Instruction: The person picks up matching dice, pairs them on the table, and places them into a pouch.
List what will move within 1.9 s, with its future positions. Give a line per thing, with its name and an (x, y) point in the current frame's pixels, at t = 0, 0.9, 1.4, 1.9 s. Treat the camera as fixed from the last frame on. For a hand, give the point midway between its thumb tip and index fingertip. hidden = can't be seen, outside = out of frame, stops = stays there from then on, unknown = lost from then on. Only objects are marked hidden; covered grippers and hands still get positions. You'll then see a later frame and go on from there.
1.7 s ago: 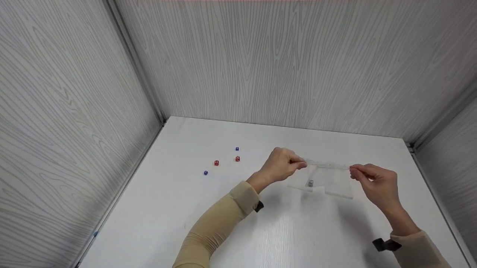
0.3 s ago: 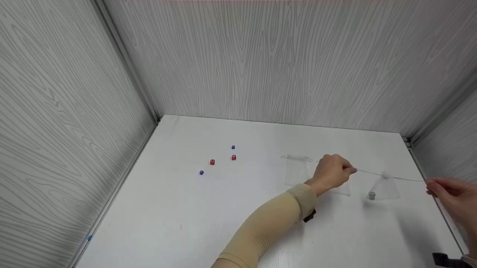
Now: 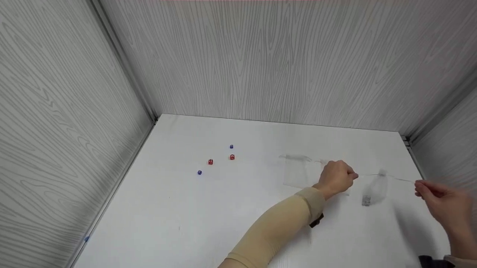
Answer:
sheer drawstring pouch with white dice: (376, 189) (358, 189) (372, 186) (373, 186)
right hand: (414, 178) (373, 185) (385, 196) (384, 192)

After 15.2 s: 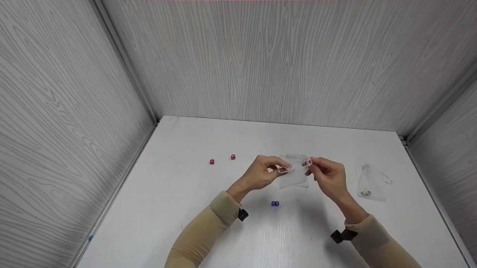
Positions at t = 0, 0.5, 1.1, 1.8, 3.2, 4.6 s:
blue die: (274, 203) (274, 203) (274, 203) (274, 203) (273, 203) (292, 173)
left hand: (285, 165) (288, 160) (285, 160) (287, 160) (270, 201) (288, 168)
right hand: (304, 160) (300, 160) (306, 160) (304, 159) (306, 167) (300, 170)

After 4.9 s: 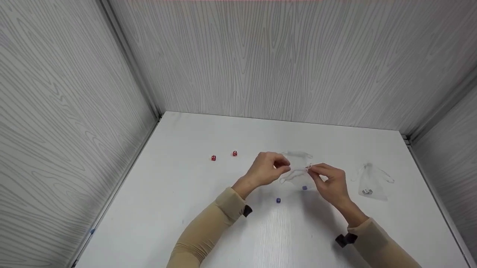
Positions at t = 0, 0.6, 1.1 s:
left hand: (287, 164) (277, 179) (276, 196)
right hand: (304, 167) (309, 166) (314, 163)

